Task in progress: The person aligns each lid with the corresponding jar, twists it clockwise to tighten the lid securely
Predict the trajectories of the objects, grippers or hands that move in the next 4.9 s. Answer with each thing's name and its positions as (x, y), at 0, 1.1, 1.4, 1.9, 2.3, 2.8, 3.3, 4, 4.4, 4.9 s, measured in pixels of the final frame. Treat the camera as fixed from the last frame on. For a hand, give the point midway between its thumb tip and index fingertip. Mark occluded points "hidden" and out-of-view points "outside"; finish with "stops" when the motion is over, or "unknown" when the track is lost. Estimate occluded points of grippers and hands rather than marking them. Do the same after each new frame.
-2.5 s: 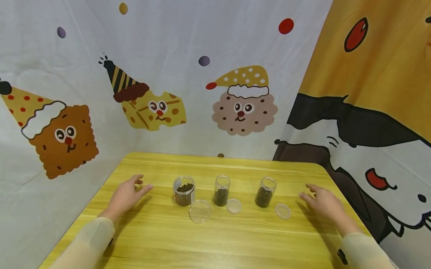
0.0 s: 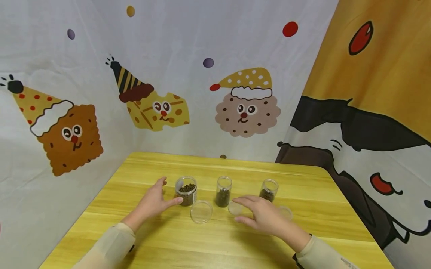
wide clear jar of coffee beans with red label: (187, 192) (187, 190) (187, 190) (187, 190) (187, 190) (185, 188) (178, 180) (174, 179) (177, 179) (185, 185)
large clear round lid: (201, 211) (201, 211) (199, 212) (199, 212) (200, 213) (199, 212) (198, 208) (205, 201) (211, 187) (212, 177)
left hand: (174, 188) (184, 189) (185, 190) (186, 189) (187, 189) (185, 184) (180, 175) (176, 175) (180, 177) (188, 184)
right hand: (235, 210) (197, 214) (195, 215) (196, 217) (197, 217) (197, 213) (196, 208) (200, 202) (207, 187) (209, 177)

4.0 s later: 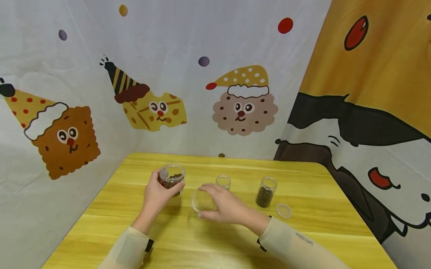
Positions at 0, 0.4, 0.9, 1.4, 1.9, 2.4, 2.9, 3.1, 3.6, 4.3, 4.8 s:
wide clear jar of coffee beans with red label: (172, 179) (175, 179) (183, 185) (190, 192) (195, 194) (198, 194) (200, 193) (200, 193) (202, 194) stops
large clear round lid: (203, 201) (209, 187) (210, 177) (205, 178) (203, 183) (203, 187) (204, 188) (205, 188) (208, 191) (211, 192) (213, 194)
left hand: (174, 175) (178, 177) (186, 184) (194, 190) (199, 192) (202, 192) (202, 191) (203, 192) (204, 194) (206, 195) (209, 196)
right hand: (199, 202) (205, 186) (207, 177) (202, 177) (200, 181) (199, 183) (201, 186) (201, 187) (203, 190) (206, 190) (208, 196)

